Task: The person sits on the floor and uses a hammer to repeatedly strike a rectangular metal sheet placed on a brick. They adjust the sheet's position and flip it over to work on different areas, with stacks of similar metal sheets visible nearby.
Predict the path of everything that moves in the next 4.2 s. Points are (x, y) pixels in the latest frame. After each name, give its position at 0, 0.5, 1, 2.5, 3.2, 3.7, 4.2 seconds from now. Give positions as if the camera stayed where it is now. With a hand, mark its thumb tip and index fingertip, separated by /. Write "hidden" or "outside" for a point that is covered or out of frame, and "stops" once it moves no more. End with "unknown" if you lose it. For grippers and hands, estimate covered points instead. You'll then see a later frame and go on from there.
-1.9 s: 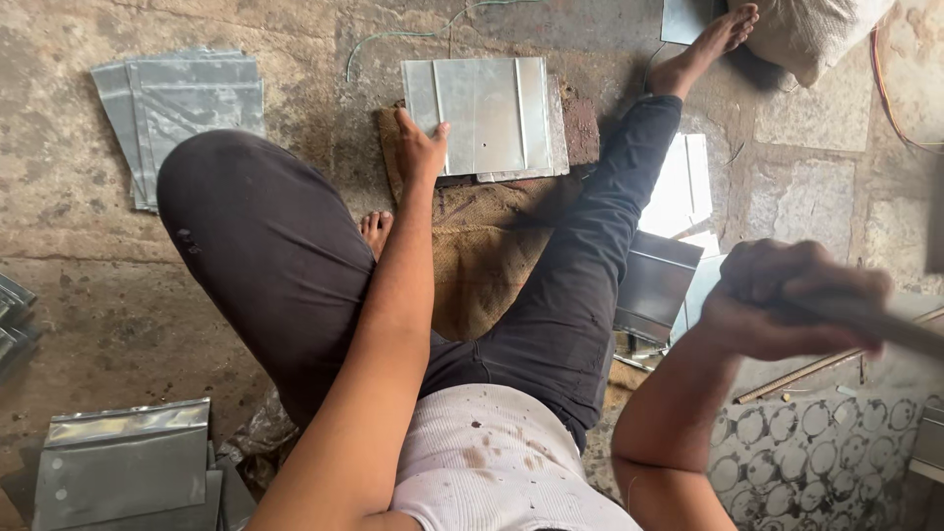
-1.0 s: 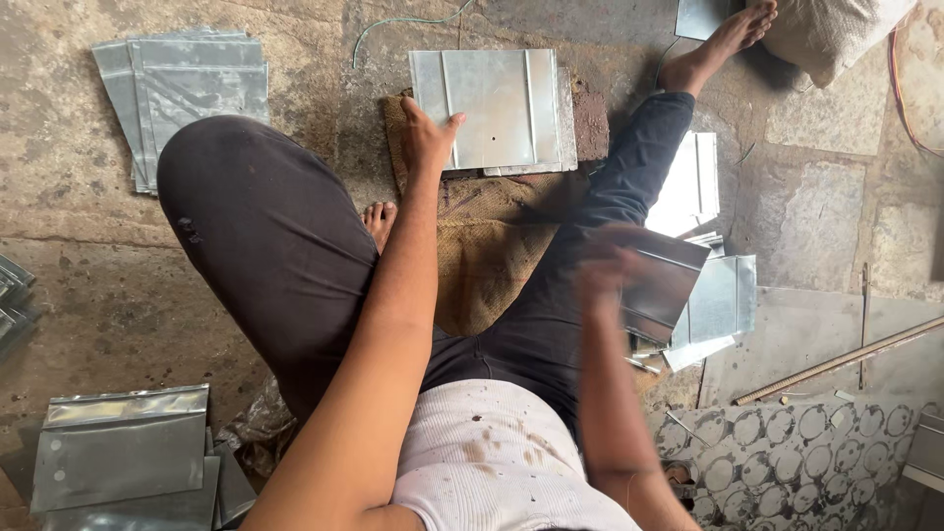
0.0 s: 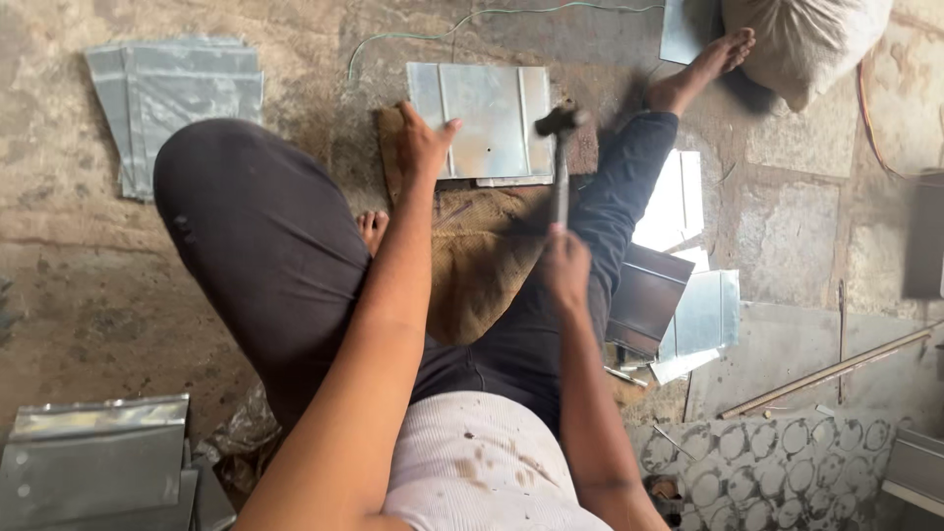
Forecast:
ribbed rectangular metal sheet: (479, 121) (479, 115) (487, 125) (482, 138) (486, 148) (479, 144) (486, 150)
hammer: (561, 180) (822, 292) (768, 203) (776, 196) (667, 186) (550, 166) (831, 302)
left hand: (456, 115)/(407, 99) (453, 119)/(403, 104) (459, 124)/(407, 102) (454, 132)/(405, 115) (461, 138)/(415, 116) (456, 137)/(408, 117) (457, 140)/(415, 127)
right hand: (555, 224)/(545, 244) (738, 249)/(721, 217) (755, 237)/(720, 201) (756, 225)/(732, 208) (668, 205)/(652, 196) (560, 213)/(553, 219) (755, 255)/(741, 219)

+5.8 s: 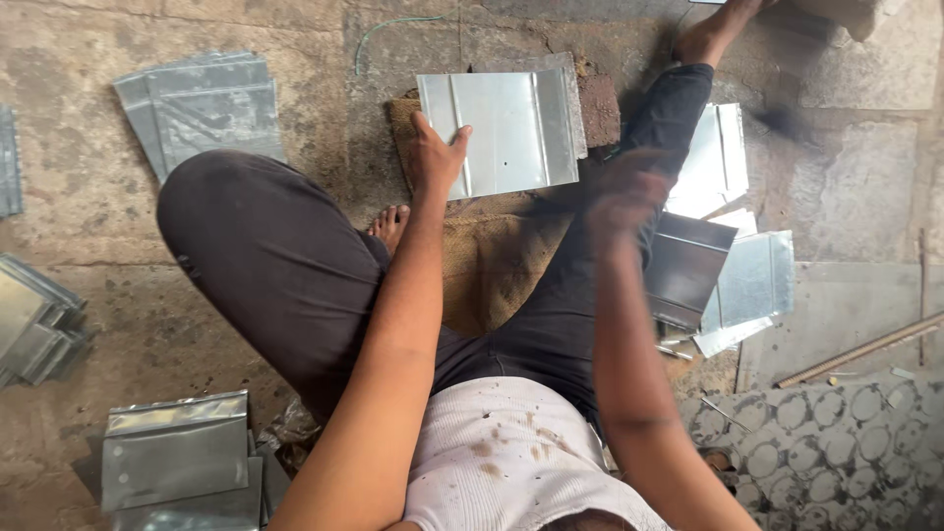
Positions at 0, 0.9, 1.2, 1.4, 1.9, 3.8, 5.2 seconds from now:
ribbed rectangular metal sheet: (496, 133) (493, 129) (485, 123) (477, 109) (490, 119) (526, 4) (485, 42)
hammer: (671, 159) (572, 104) (578, 152) (584, 159) (581, 164) (615, 53) (567, 139)
left hand: (469, 127)/(429, 117) (465, 124)/(413, 103) (457, 115)/(406, 91) (450, 106)/(402, 102) (466, 110)/(416, 106) outside (443, 41)/(403, 27)
right hand: (641, 173)/(630, 162) (582, 153)/(575, 171) (566, 190)/(556, 211) (567, 191)/(557, 207) (558, 190)/(556, 199) (611, 35)/(610, 56) (573, 173)/(589, 148)

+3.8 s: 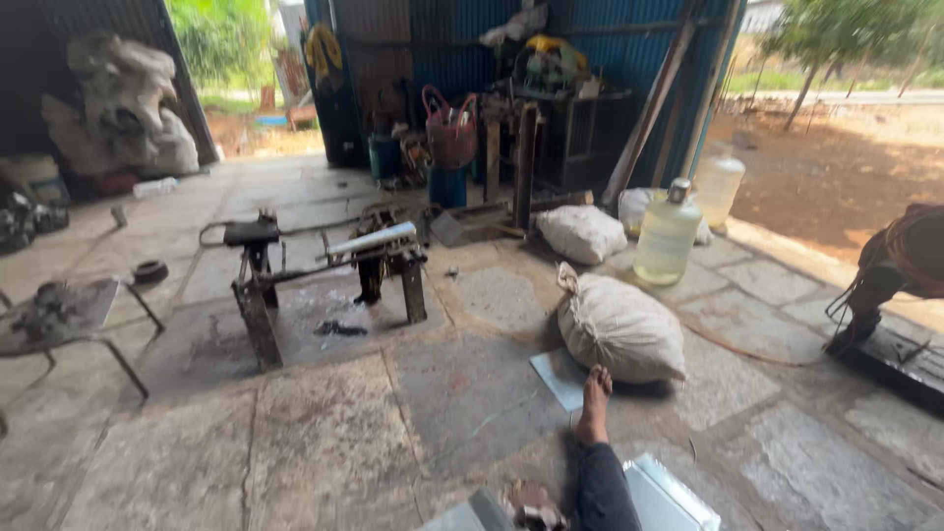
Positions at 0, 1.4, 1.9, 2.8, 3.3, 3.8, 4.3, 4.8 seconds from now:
ribbed rectangular metal sheet: (465, 518) outside outside outside outside outside outside outside
hammer: (537, 516) outside outside outside outside outside outside outside
left hand: (450, 501)/(403, 505) outside outside outside outside outside outside outside
right hand: (525, 507)/(536, 520) outside outside outside outside outside outside outside

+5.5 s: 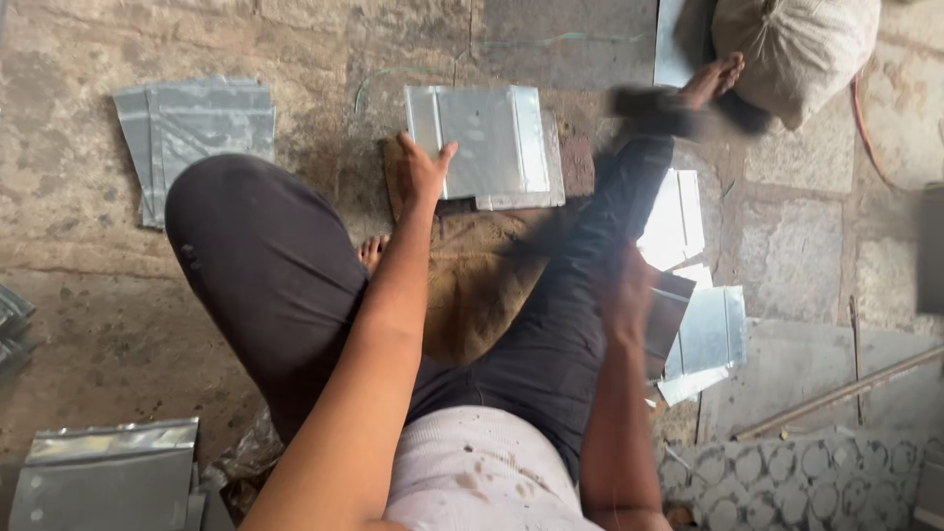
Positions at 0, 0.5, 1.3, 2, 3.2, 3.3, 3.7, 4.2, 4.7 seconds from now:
ribbed rectangular metal sheet: (476, 142) (476, 148) (473, 152) (478, 159) (482, 180) (479, 181) (485, 182) (478, 183) (477, 180)
hammer: (649, 184) (567, 202) (564, 207) (593, 196) (816, 247) (681, 260) (649, 142) (585, 155) (552, 166)
left hand: (455, 146)/(406, 137) (455, 150)/(410, 142) (449, 153)/(400, 145) (452, 159)/(405, 153) (459, 185)/(415, 170) (456, 185)/(409, 171) (461, 183)/(411, 168) (452, 179)/(407, 168) (455, 176)/(408, 168)
right hand: (633, 251)/(608, 264) (576, 242)/(564, 258) (570, 232)/(565, 241) (572, 233)/(563, 239) (717, 281)/(665, 257) (642, 263)/(602, 247) (644, 208)/(614, 230) (590, 190)/(571, 217) (577, 188)/(571, 214)

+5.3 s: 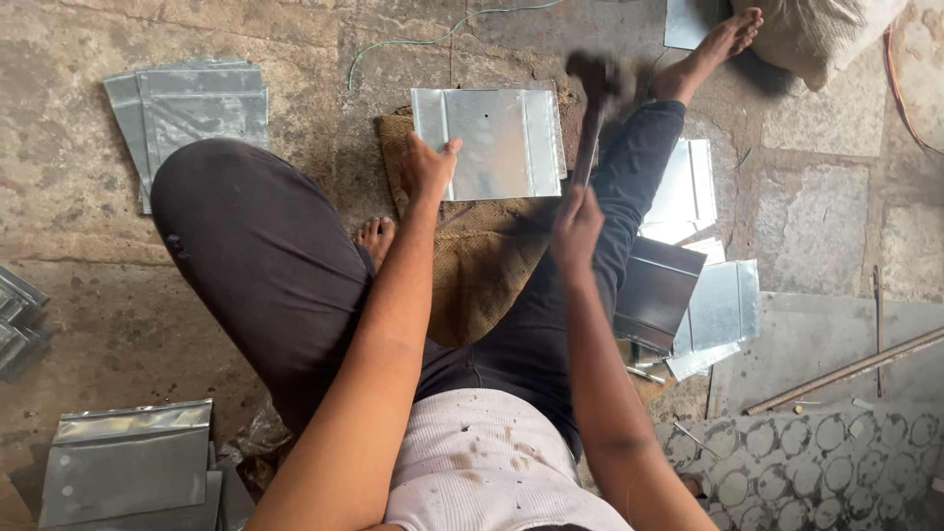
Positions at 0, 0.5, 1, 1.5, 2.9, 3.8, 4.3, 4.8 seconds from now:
ribbed rectangular metal sheet: (485, 143) (482, 142) (488, 125) (485, 120) (442, 104) (490, 134) (510, 156) (520, 164)
hammer: (587, 140) (556, 144) (597, 128) (578, 185) (569, 223) (592, 205) (544, 199) (538, 151)
left hand: (458, 143)/(419, 142) (459, 139)/(419, 138) (457, 122)/(419, 127) (452, 117)/(419, 123) (408, 122)/(375, 121) (454, 149)/(424, 135) (478, 180)/(455, 177) (477, 182)/(463, 182)
right hand: (570, 183)/(564, 200) (570, 172)/(567, 185) (594, 188)/(584, 208) (574, 212)/(570, 228) (541, 250)/(542, 265) (562, 241)/(564, 241) (542, 235)/(532, 254) (545, 188)/(535, 211)

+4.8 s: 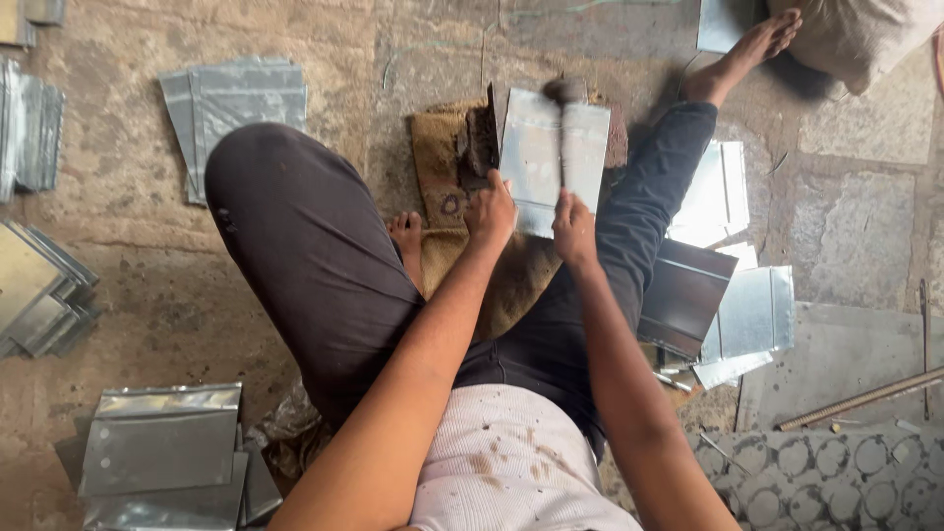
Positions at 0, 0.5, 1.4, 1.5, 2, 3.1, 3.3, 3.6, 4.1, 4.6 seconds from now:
ribbed rectangular metal sheet: (552, 164) (552, 165) (507, 126) (491, 111) (496, 120) (446, 193) (480, 161) (537, 127) (491, 113) (511, 104)
hammer: (566, 148) (546, 153) (611, 167) (598, 187) (590, 195) (597, 198) (597, 198) (557, 208) (509, 221) (504, 233)
left hand: (509, 180)/(495, 181) (504, 181)/(493, 183) (457, 145)/(449, 153) (453, 143)/(441, 152) (460, 139)/(427, 139) (473, 134)/(491, 146) (469, 103)/(504, 103) (411, 128)/(456, 117) (457, 145)/(448, 136) (429, 125)/(392, 129)
right hand: (574, 185)/(564, 209) (565, 188)/(559, 216) (601, 207)/(582, 230) (587, 219)/(569, 239) (573, 224)/(562, 239) (560, 238)/(508, 254) (545, 244)/(526, 224) (583, 180)/(581, 159) (572, 224)/(574, 213) (502, 262)/(499, 235)

